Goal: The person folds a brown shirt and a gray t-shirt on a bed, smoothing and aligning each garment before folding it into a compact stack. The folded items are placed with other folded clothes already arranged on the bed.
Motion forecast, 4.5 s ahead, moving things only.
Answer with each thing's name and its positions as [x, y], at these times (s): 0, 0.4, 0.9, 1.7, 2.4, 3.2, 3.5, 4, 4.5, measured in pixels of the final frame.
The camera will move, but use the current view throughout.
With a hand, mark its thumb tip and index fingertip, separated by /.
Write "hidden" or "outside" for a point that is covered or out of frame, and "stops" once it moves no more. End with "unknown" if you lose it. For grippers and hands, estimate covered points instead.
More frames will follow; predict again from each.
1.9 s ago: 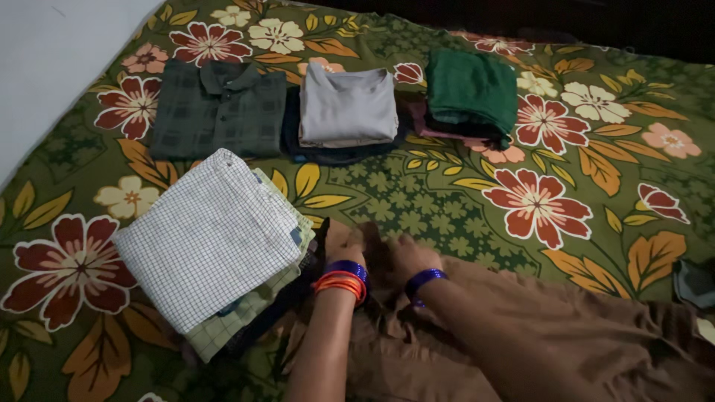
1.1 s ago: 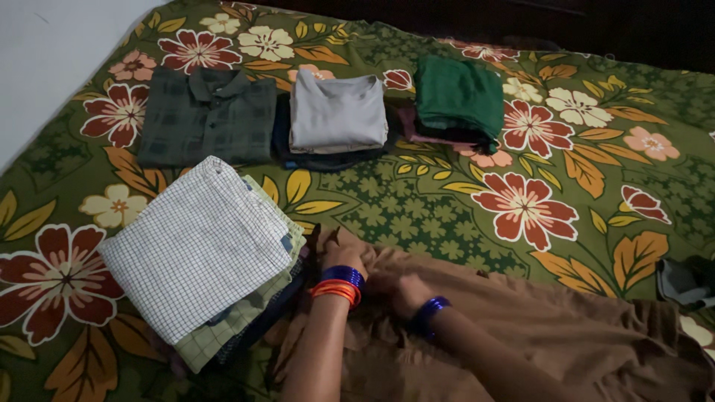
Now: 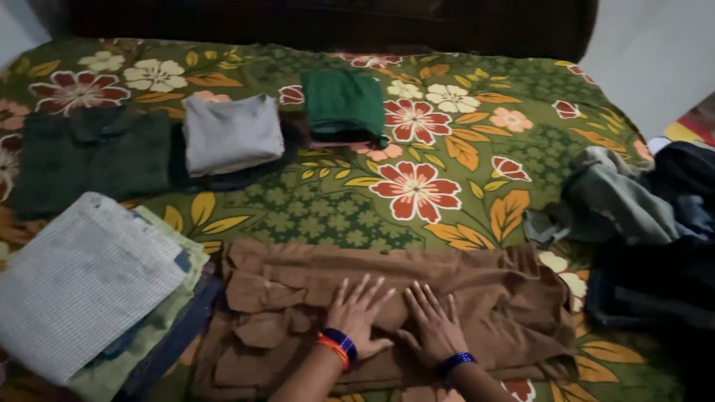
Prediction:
left hand: [387, 341]/[385, 285] [424, 314]/[400, 266] [408, 256]/[399, 258] [441, 342]/[450, 314] [402, 292]/[390, 257] [385, 282]/[374, 250] [390, 274]/[382, 246] [440, 298]/[423, 261] [526, 378]/[512, 324]
right hand: [401, 332]/[410, 290] [500, 282]/[509, 265] [490, 271]/[502, 272] [515, 272]/[518, 267] [482, 285]/[493, 258] [495, 276]/[498, 259] [513, 278]/[515, 261] [528, 315]/[529, 271] [540, 337]/[539, 328]

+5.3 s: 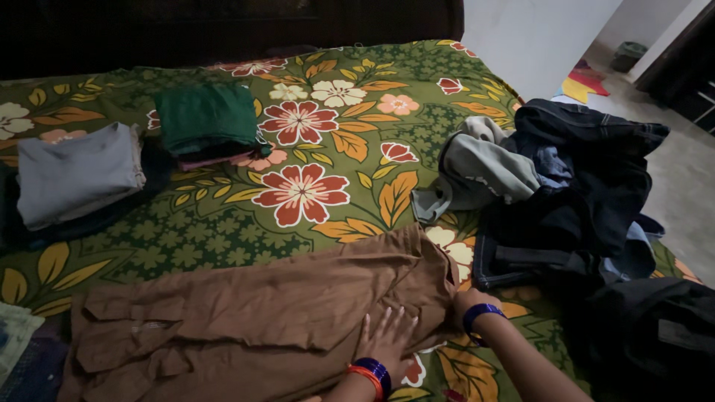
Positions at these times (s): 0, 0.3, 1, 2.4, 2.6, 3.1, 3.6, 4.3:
brown button-up shirt: [271, 324] [271, 321] [271, 316] [283, 326] [285, 324] [284, 321] [289, 321] [298, 326]
left hand: [414, 360]/[414, 315] [419, 371]/[408, 317] [386, 287]/[376, 253] [307, 251]/[297, 254] [303, 257]/[291, 246] [316, 281]/[304, 254] [272, 288]/[251, 259] [209, 334]/[184, 303]
right hand: [449, 318]/[458, 306] [413, 340]/[397, 300] [412, 266]/[396, 243] [389, 241]/[399, 240] [390, 241]/[399, 243] [342, 280]/[345, 249] [342, 277]/[353, 245] [301, 317]/[308, 280]

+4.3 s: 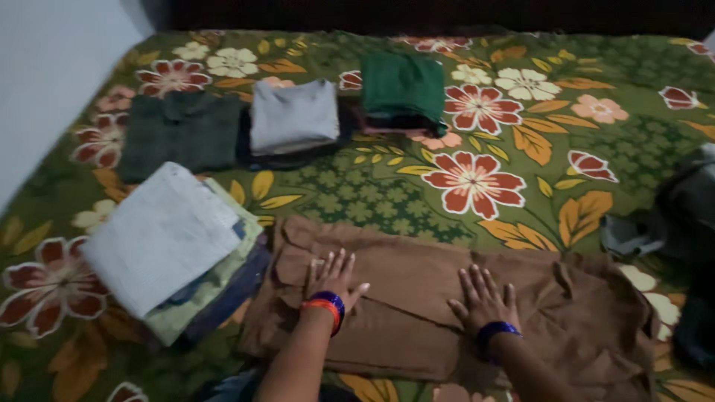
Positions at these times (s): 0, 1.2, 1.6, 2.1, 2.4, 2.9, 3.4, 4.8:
brown button-up shirt: [447, 310] [446, 316] [442, 306] [424, 298] [403, 297] [409, 296] [490, 311] [500, 315]
left hand: [367, 286]/[350, 253] [293, 279]/[295, 279] [294, 284]/[292, 282] [299, 291]/[294, 288] [307, 289]/[301, 287] [329, 293]/[324, 278] [449, 334]/[439, 325] [428, 319]/[427, 273]
right hand: [451, 302]/[464, 269] [394, 336]/[406, 300] [344, 322]/[353, 285] [337, 248]/[346, 236] [310, 227]/[334, 205] [299, 233]/[316, 215] [417, 232]/[420, 211] [474, 256]/[486, 252]

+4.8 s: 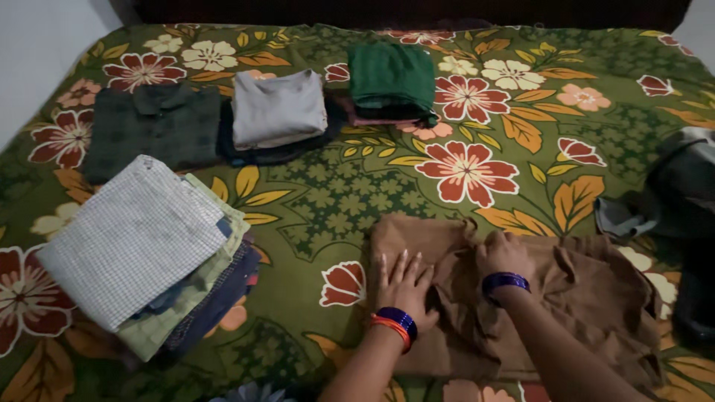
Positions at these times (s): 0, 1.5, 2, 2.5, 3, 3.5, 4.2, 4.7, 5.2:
brown button-up shirt: [508, 304] [508, 299] [504, 304] [515, 302] [513, 304] [514, 311] [507, 311] [490, 303] [467, 294]
left hand: [435, 313]/[431, 264] [431, 270]/[433, 250] [445, 296]/[452, 282] [465, 298]/[458, 260] [474, 315]/[459, 268] [467, 318]/[455, 272] [473, 311]/[458, 269] [563, 290]/[550, 257] [600, 242]/[590, 239]
right hand: [477, 245]/[488, 240] [478, 257]/[491, 251] [493, 275]/[510, 273] [466, 311]/[470, 294] [479, 315]/[499, 291] [479, 301]/[482, 273] [507, 330]/[529, 295] [607, 316]/[640, 310] [600, 325]/[630, 325]

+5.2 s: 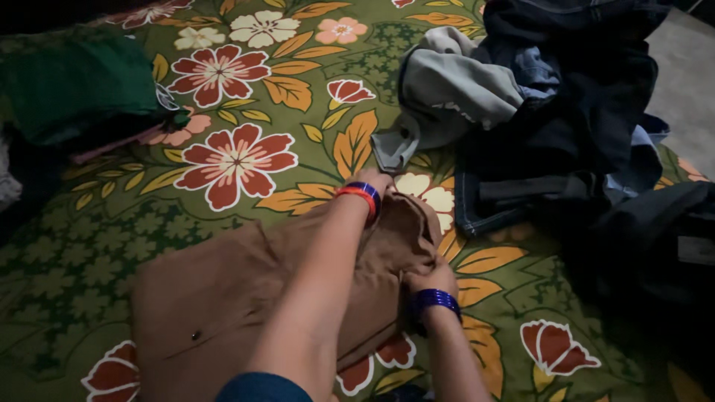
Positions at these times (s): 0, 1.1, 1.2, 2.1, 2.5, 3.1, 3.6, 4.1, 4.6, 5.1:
brown button-up shirt: [285, 301] [244, 322] [246, 320] [254, 320] [274, 292] [291, 279] [272, 318] [268, 333] [269, 334] [254, 335]
left hand: [389, 186]/[384, 184] [161, 259]/[170, 247] [172, 262]/[175, 261] [215, 350]/[186, 342] [202, 291]/[190, 273] [242, 317]/[211, 319] [204, 345]/[177, 339] [187, 321]/[146, 306] [165, 320]/[158, 310] [212, 309]/[191, 284]
right hand: [406, 271]/[433, 254] outside/[190, 369] outside/[189, 378] [273, 255]/[294, 239] [333, 271]/[331, 271] [371, 266]/[378, 251] [361, 342]/[370, 326] [317, 291]/[342, 260] [326, 268]/[343, 259] [272, 280]/[273, 249]

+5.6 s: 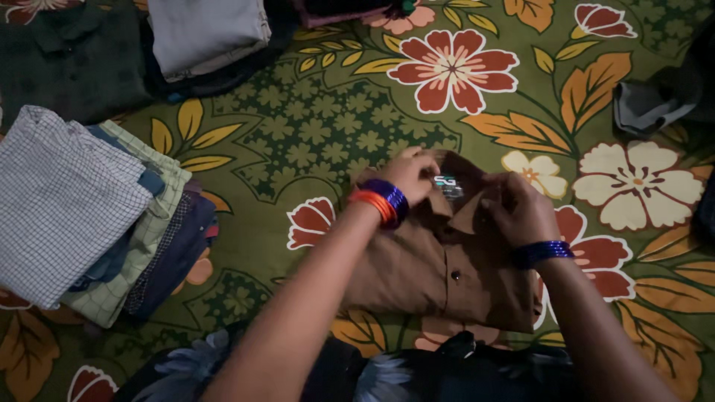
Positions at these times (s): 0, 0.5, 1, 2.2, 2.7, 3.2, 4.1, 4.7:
left hand: [428, 180]/[439, 167] [432, 184]/[436, 153] [424, 186]/[432, 157] [451, 169]/[441, 158] [390, 190]/[390, 182] [386, 173]/[387, 171] [377, 168]/[373, 165] [367, 207]/[357, 219]
right hand: [486, 204]/[491, 179] [481, 209]/[491, 166] [484, 208]/[467, 168] [486, 177]/[488, 176] [500, 197]/[506, 193] [519, 213]/[518, 205] [515, 199]/[521, 196] [521, 209]/[525, 201]

